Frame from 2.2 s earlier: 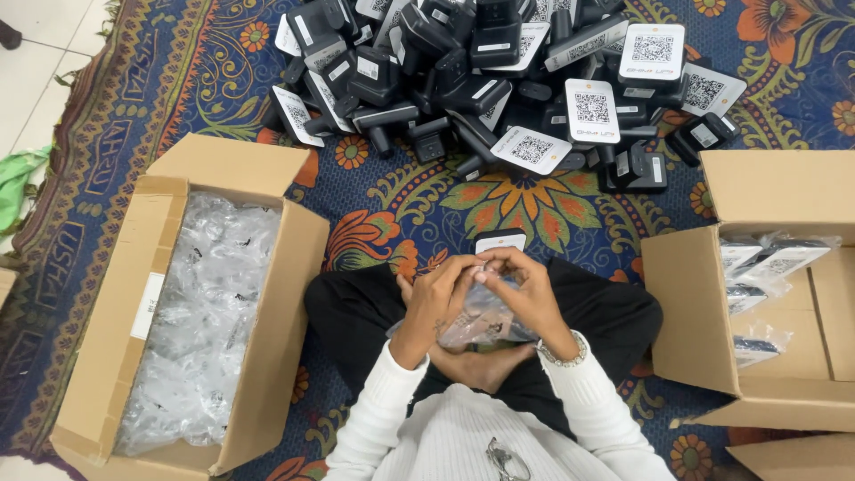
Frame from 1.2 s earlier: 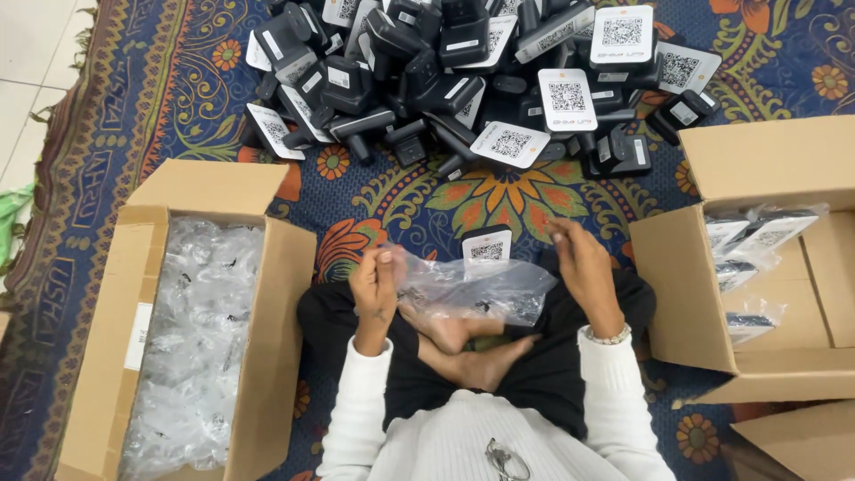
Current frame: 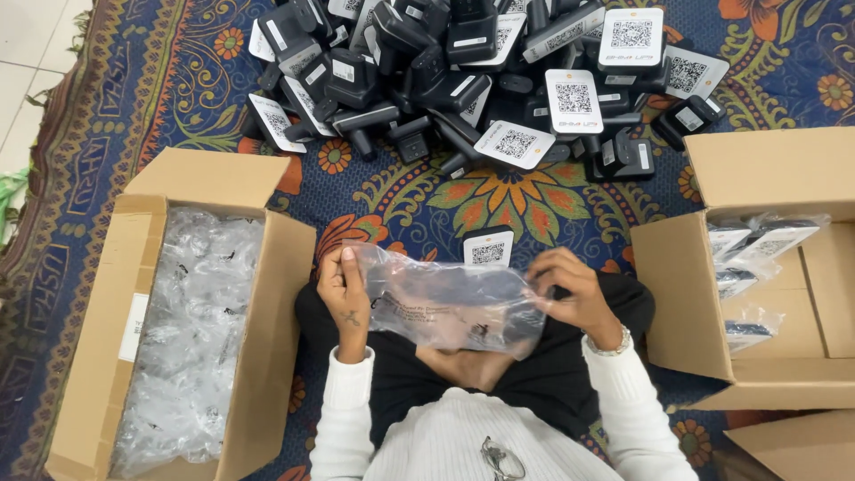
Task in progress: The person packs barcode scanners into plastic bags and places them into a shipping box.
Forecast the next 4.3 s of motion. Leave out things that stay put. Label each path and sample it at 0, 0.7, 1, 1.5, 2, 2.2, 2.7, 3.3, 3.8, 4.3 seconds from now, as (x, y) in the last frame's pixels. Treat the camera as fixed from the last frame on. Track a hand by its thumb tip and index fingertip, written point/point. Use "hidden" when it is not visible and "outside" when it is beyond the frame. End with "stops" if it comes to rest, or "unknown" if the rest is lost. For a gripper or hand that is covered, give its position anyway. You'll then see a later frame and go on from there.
clear plastic bag: (448, 302) (445, 282) (450, 286) (442, 293) (463, 253) (462, 247) (442, 244) (446, 253) (459, 293) (459, 305)
left hand: (347, 253)/(355, 255) (343, 245)/(353, 247) (342, 245)/(353, 248) (326, 253)/(337, 255) (349, 260)/(348, 242) (365, 271)/(371, 270) (362, 256)/(368, 261) (361, 262)/(368, 264) (392, 308)/(390, 305) (395, 333)/(402, 292)
right hand: (529, 297)/(543, 291) (560, 279)/(577, 278) (552, 268)/(555, 264) (538, 281)/(555, 284) (570, 200)/(578, 210) (563, 193)/(569, 202) (526, 243)/(513, 244) (497, 294)/(497, 243) (524, 328)/(518, 309) (525, 296)/(518, 281)

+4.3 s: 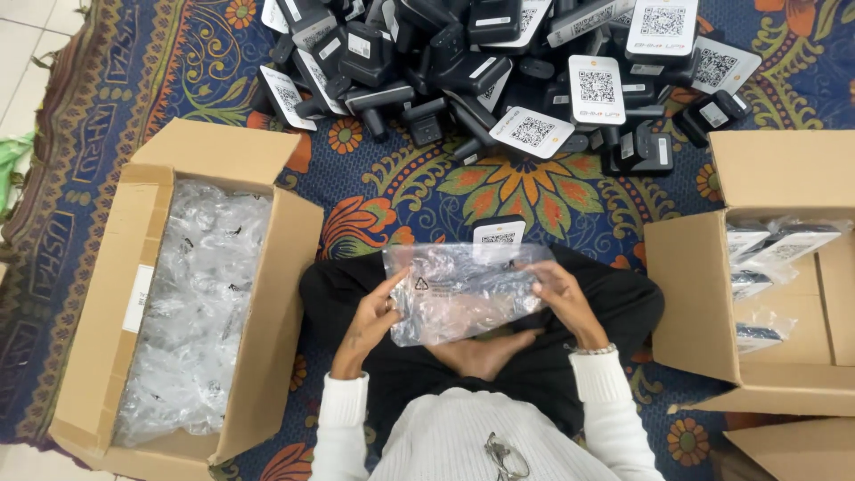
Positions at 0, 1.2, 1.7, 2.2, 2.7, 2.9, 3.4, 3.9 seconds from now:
clear plastic bag: (465, 291) (444, 296) (432, 276) (432, 262) (426, 262) (431, 253) (429, 233) (422, 237)
left hand: (399, 315)/(407, 274) (378, 301)/(390, 265) (362, 288)/(367, 250) (374, 265)/(372, 230) (364, 264)/(370, 230) (357, 260)/(364, 228) (445, 249)/(436, 229) (449, 260)/(447, 257)
right hand: (534, 286)/(528, 270) (526, 290)/(491, 282) (507, 319)/(503, 272) (488, 310)/(489, 268) (475, 318)/(468, 274) (503, 300)/(492, 278) (478, 281)/(469, 269) (499, 230)/(496, 201)

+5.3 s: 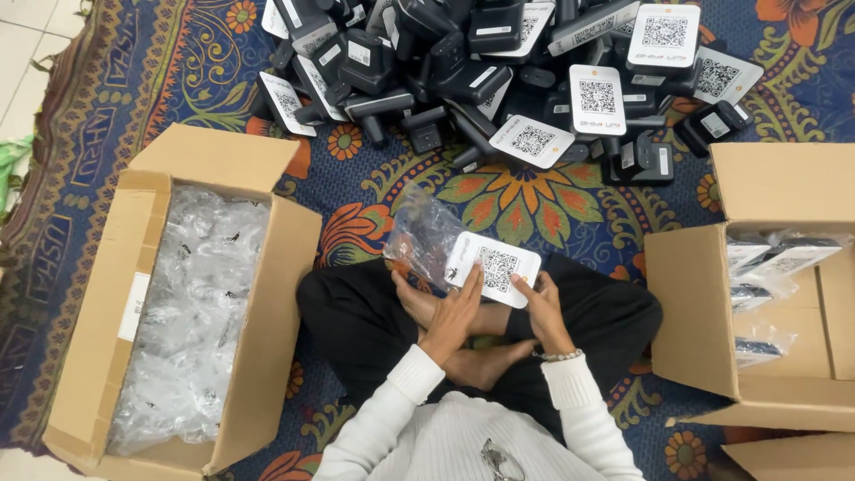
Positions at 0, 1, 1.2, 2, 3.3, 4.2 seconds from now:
black scanner with white QR face: (493, 269) (469, 270) (475, 268) (490, 252) (493, 277) (499, 265)
clear plastic bag: (426, 240) (479, 278) (486, 279) (490, 257) (493, 278) (501, 267)
left hand: (466, 300)/(475, 269) (515, 343)/(520, 328) (520, 346)/(524, 332) (471, 308)/(475, 295) (458, 273)/(470, 254) (474, 317)/(489, 273)
right hand: (512, 278)/(518, 272) (509, 298)/(502, 282) (500, 294)/(495, 277) (507, 282)/(510, 266) (528, 272)/(530, 264) (501, 273)/(499, 273)

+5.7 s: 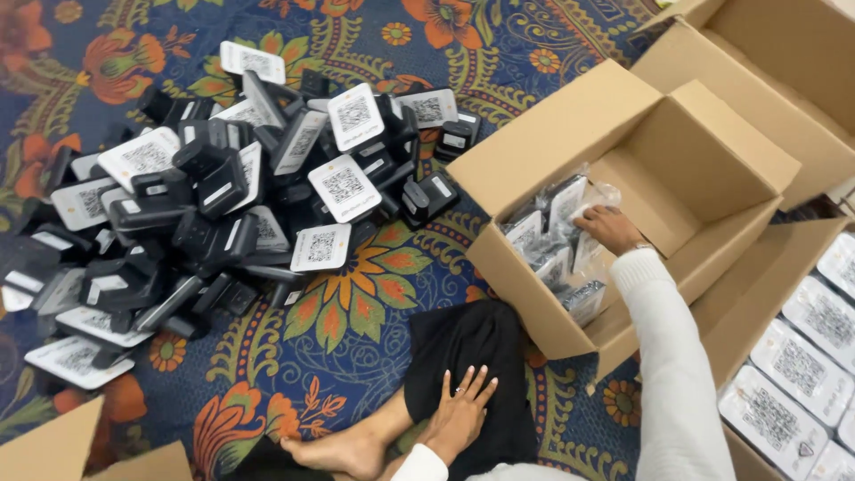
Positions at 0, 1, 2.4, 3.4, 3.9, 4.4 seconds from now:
black scanner with white QR face: (588, 240) (607, 235) stops
clear plastic bag: (590, 235) (608, 231) stops
black scanner with white QR face: (429, 196) (451, 132) (364, 356) (344, 386) stops
clear plastic bag: hidden hidden hidden hidden outside (179, 461)
left hand: (483, 412)/(494, 381) (454, 396)/(432, 361) (333, 367)/(366, 342) outside outside outside
right hand: (591, 226)/(575, 223) (454, 163)/(463, 132) (392, 378)/(384, 342) (293, 479)/(280, 461) outside outside/(233, 451)

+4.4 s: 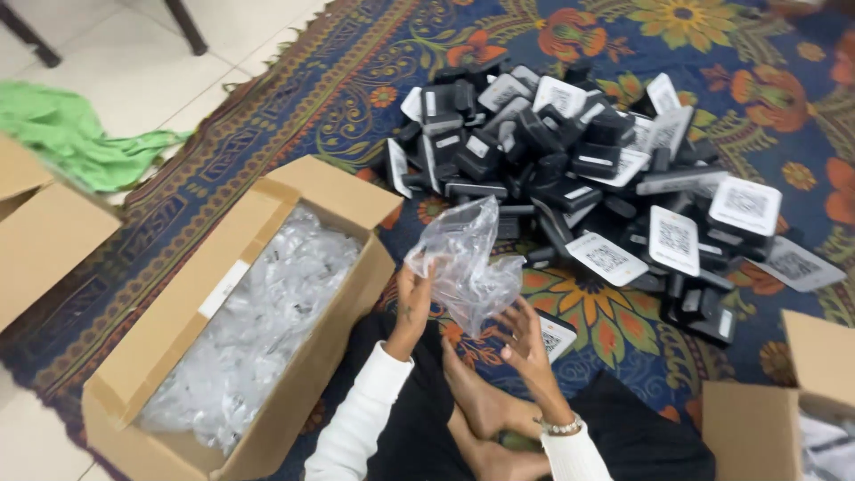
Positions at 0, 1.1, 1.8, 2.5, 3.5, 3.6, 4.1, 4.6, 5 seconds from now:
clear plastic bag: (465, 265) (599, 337) (587, 343) (614, 385) (545, 344) (537, 344) (531, 350) (543, 334) (522, 322)
left hand: (435, 267)/(434, 256) (586, 329)/(599, 311) (551, 303)/(549, 301) (609, 333)/(603, 304) (462, 267)/(462, 268) (459, 266)/(459, 268) (448, 263)/(449, 265) (460, 302)/(467, 303) (464, 298)/(464, 299)
right hand: (502, 349)/(515, 296) (611, 355)/(625, 317) (647, 372)/(660, 357) (634, 359)/(640, 350) (639, 341)/(651, 337) (634, 341)/(644, 337) (643, 362)/(657, 365) (651, 324)/(673, 344) (612, 345)/(592, 348)

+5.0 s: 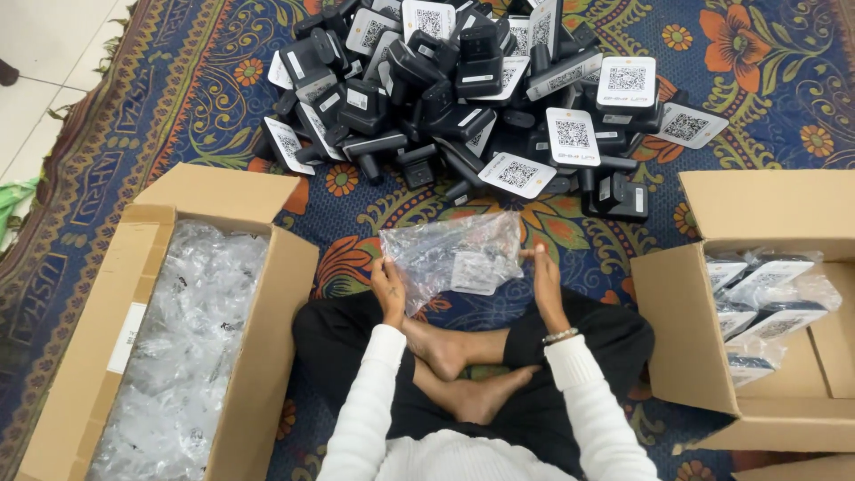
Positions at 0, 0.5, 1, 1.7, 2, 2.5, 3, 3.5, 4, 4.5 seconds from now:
clear plastic bag: (452, 259) (461, 260) (465, 268) (471, 275) (465, 278) (455, 278) (449, 277) (448, 275) (457, 284) (464, 288)
left hand: (389, 256)/(391, 258) (401, 279)/(404, 279) (392, 274)/(398, 277) (395, 275)/(401, 276) (394, 279)/(397, 279) (385, 279)/(389, 280) (377, 282)/(381, 282) (377, 284)/(381, 283) (397, 296)/(385, 287) (396, 306)/(404, 272)
right hand: (537, 251)/(522, 260) (514, 272)/(520, 264) (543, 278)/(557, 257) (552, 294)/(544, 295) (536, 314)/(527, 309) (525, 294)/(522, 284) (530, 288)/(530, 279) (522, 302)/(525, 300) (509, 280)/(514, 273) (538, 265)/(535, 267)

